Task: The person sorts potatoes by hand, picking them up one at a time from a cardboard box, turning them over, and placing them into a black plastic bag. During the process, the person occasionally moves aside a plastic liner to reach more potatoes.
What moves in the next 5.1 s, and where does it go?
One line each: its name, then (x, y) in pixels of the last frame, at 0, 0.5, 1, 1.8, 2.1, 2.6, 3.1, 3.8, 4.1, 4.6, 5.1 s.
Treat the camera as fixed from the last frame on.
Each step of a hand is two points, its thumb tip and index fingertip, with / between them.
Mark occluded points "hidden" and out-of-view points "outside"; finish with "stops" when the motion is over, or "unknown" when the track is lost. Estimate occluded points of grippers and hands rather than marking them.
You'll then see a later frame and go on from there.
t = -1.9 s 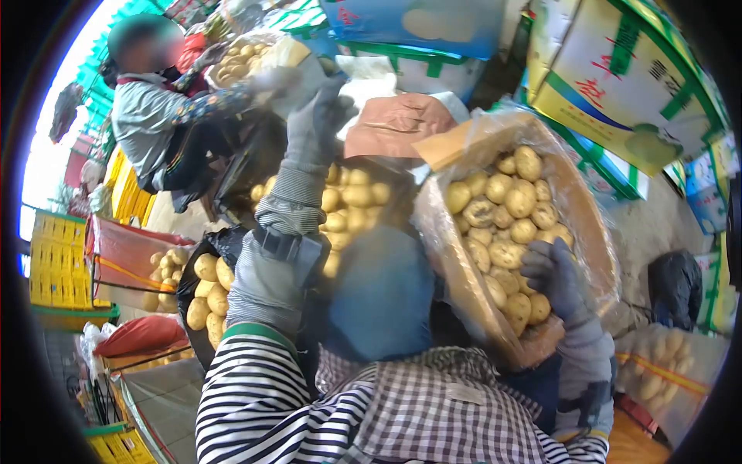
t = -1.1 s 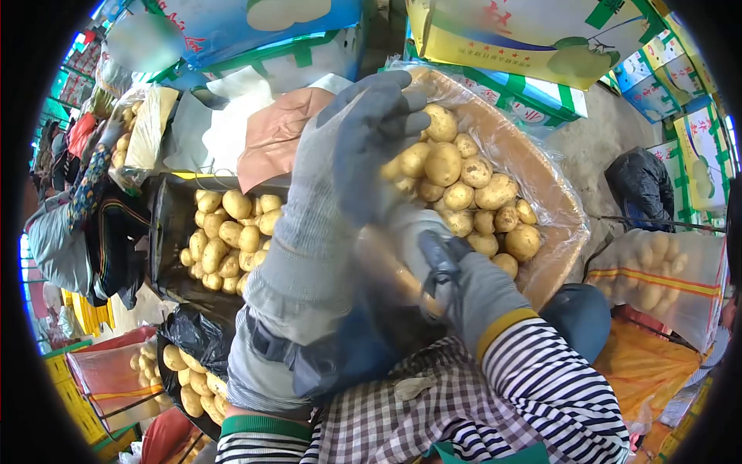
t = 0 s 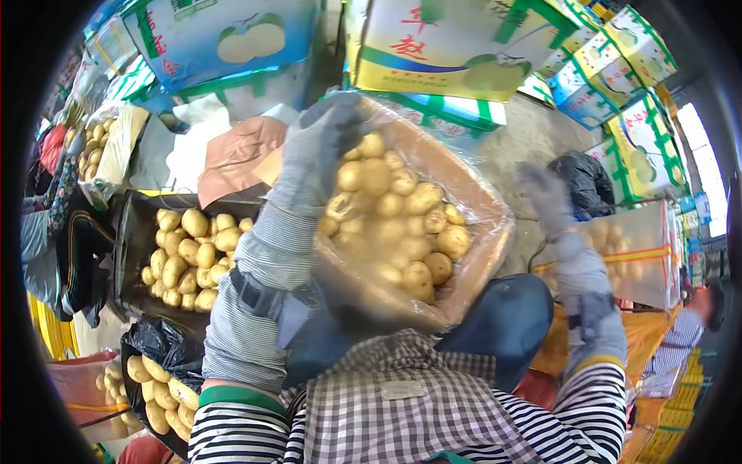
yellow potato with a dark scar: hidden (397, 179) (446, 212) (427, 198) (434, 203) (434, 215) (443, 214) (209, 176) hidden hidden hidden
left hand: (342, 111)/(352, 100) (315, 104)/(334, 97) (450, 240)/(439, 169) (420, 170)/(418, 162) (419, 171)/(428, 169) (422, 202)/(420, 180) (452, 211)/(441, 196) (210, 151)/(219, 144) (215, 139)/(217, 135) (325, 131)/(336, 117) (354, 123)/(365, 123)
right hand: (527, 184)/(528, 170) (394, 186)/(399, 163) (481, 199)/(429, 192) (464, 190)/(437, 187) (456, 204)/(452, 183) (437, 209)/(437, 184) (457, 195)/(442, 185) (433, 202)/(423, 202) (412, 215)/(408, 215) (436, 191)/(432, 180) (371, 217)/(388, 185)

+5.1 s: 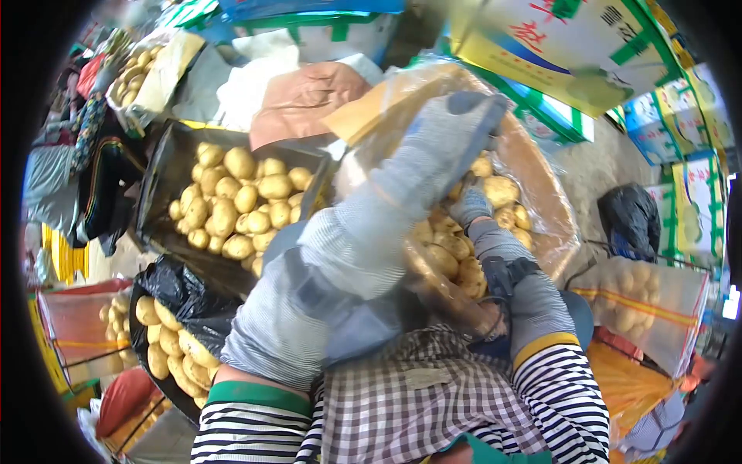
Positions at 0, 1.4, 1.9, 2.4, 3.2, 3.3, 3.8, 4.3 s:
yellow potato with dark spots: hidden (550, 219) (547, 246) (557, 256) (560, 243) (548, 252) (318, 145) hidden
left hand: (491, 106)/(494, 107) (560, 226)/(567, 186) (548, 279)/(581, 218) (550, 276)/(580, 219) (562, 233)/(563, 210) (556, 220)/(555, 211) (341, 166)/(338, 124) (262, 153)/(261, 139)
right hand: (443, 200)/(468, 170) (561, 238)/(528, 201) (532, 270)/(541, 205) (562, 285)/(551, 209) (558, 278)/(552, 227) (559, 277)/(548, 231) (587, 233)/(563, 232) (542, 223)/(520, 217)

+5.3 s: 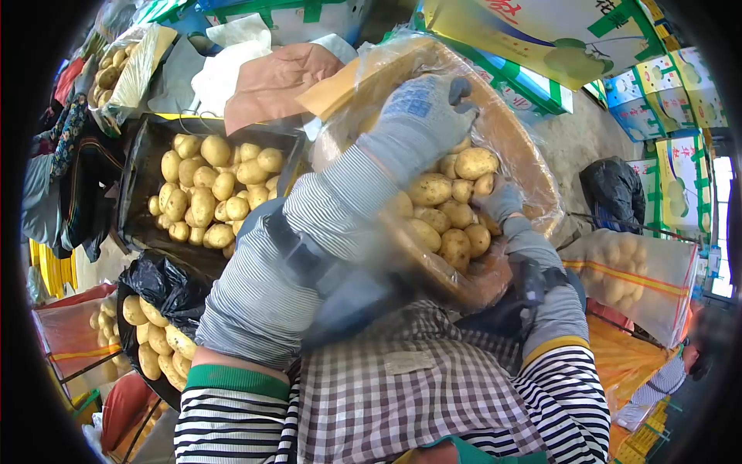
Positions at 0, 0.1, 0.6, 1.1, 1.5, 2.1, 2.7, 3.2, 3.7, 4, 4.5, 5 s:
blemished oblong potato: hidden hidden (481, 113) (478, 83) (497, 104) (563, 156) (624, 181) (659, 305) (702, 304) hidden hidden hidden
smooth oval yellow potato: (475, 164) (482, 167) (478, 165) (473, 168) (526, 193) (548, 199) (565, 191) (574, 190) (564, 176) (576, 213) (547, 169) (562, 188)
left hand: (475, 110)/(464, 94) (490, 125)/(476, 98) (509, 136)/(481, 96) (479, 57)/(483, 61) (493, 79)/(505, 85) (551, 200)/(553, 128) (567, 226)/(574, 161) (572, 177)/(595, 171) (571, 203)/(578, 149) (567, 245)/(597, 163) (540, 209)/(549, 117) (571, 223)/(576, 134)
right hand: (473, 197)/(495, 171) (483, 191)/(501, 162) (463, 190)/(471, 192) (476, 201)/(467, 141) (557, 204)/(517, 153) (591, 166)/(549, 139) (651, 206)/(636, 160) (663, 312)/(665, 289) (705, 298)/(715, 308) (654, 242)/(629, 218) (589, 214)/(555, 135) (558, 230)/(586, 162)

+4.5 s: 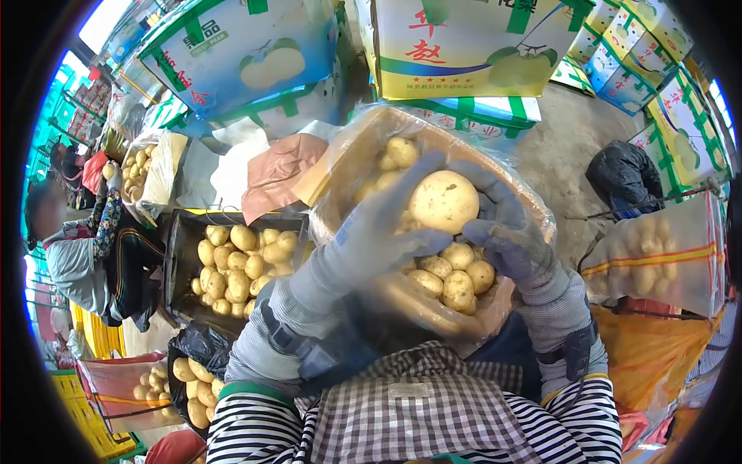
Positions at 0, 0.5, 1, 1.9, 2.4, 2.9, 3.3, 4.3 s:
smooth oval yellow potato: (444, 203) (463, 214) (447, 215) hidden hidden hidden hidden hidden
large oval potato with dirt patches: hidden hidden hidden hidden hidden (443, 191) (454, 223) (456, 224)
left hand: (442, 240)/(433, 157) (465, 244)/(463, 160) (450, 251)/(446, 162) (241, 151)/(259, 147) (371, 132)/(387, 136) (378, 144)/(387, 126) (437, 197)/(443, 162) (435, 191)/(442, 179)
right hand: (473, 231)/(451, 168) (474, 253)/(483, 180) (470, 229)/(467, 181) (479, 185)/(470, 178) (461, 192)/(458, 209) (473, 176)/(434, 170) (473, 216)/(444, 191) (482, 219)/(451, 188)

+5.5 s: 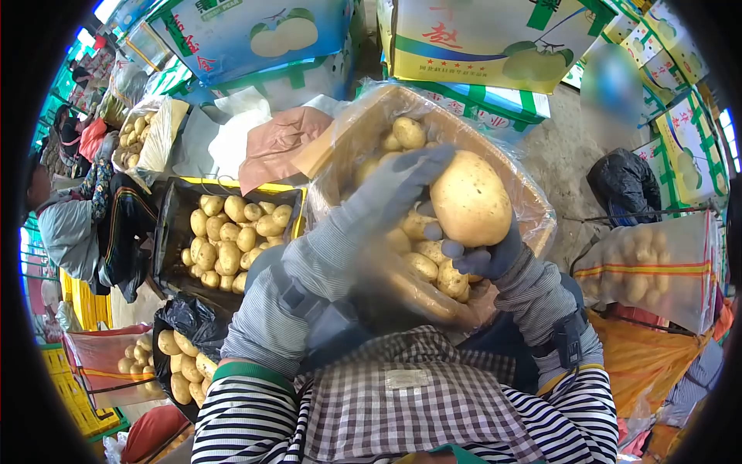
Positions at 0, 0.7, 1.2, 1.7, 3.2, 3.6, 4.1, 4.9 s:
large oval potato with dirt patches: (470, 200) (465, 195) (235, 216) (267, 287) hidden hidden hidden hidden
large speckled potato: hidden hidden hidden hidden (448, 278) (445, 233) (477, 195) (696, 304)
left hand: (452, 180)/(447, 148) (442, 161)/(445, 149) (226, 210)/(237, 183) (260, 275)/(265, 277) (423, 178)/(408, 160) (420, 173)/(419, 161) (470, 192)/(458, 143) (396, 121)/(423, 134)
right hand: (477, 210)/(455, 181) (476, 195)/(446, 183) (467, 180)/(448, 190) (444, 185)/(435, 189) (434, 280)/(446, 265) (453, 228)/(444, 220) (518, 182)/(481, 157) (707, 318)/(707, 292)

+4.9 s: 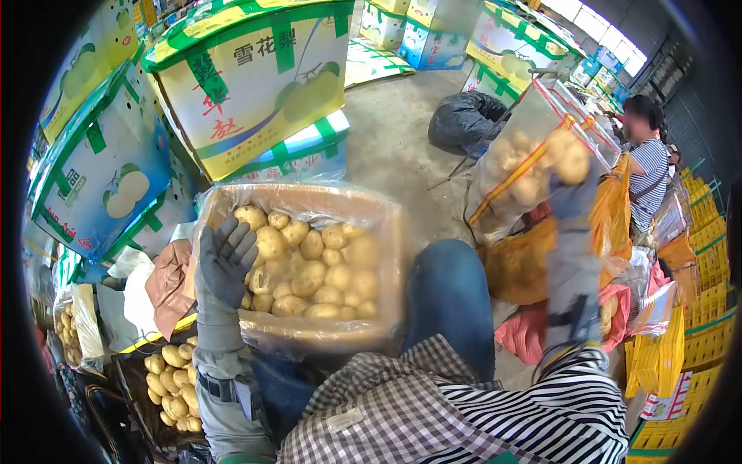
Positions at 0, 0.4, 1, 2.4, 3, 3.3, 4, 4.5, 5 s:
left hand: (206, 227)/(233, 221) (202, 228)/(229, 222) (194, 232)/(214, 232) (226, 241)/(226, 217) (197, 237)/(211, 222) (156, 234)/(173, 222) (227, 244)/(234, 225) (291, 256)/(253, 214) (273, 264)/(248, 221)
right hand: (589, 153)/(571, 137) (437, 146)/(420, 145) (317, 322)/(310, 308) (298, 188)/(272, 207) (531, 78)/(503, 76) (273, 250)/(281, 236) (267, 245)/(259, 229) (291, 221)/(275, 236) (290, 233)/(266, 214)

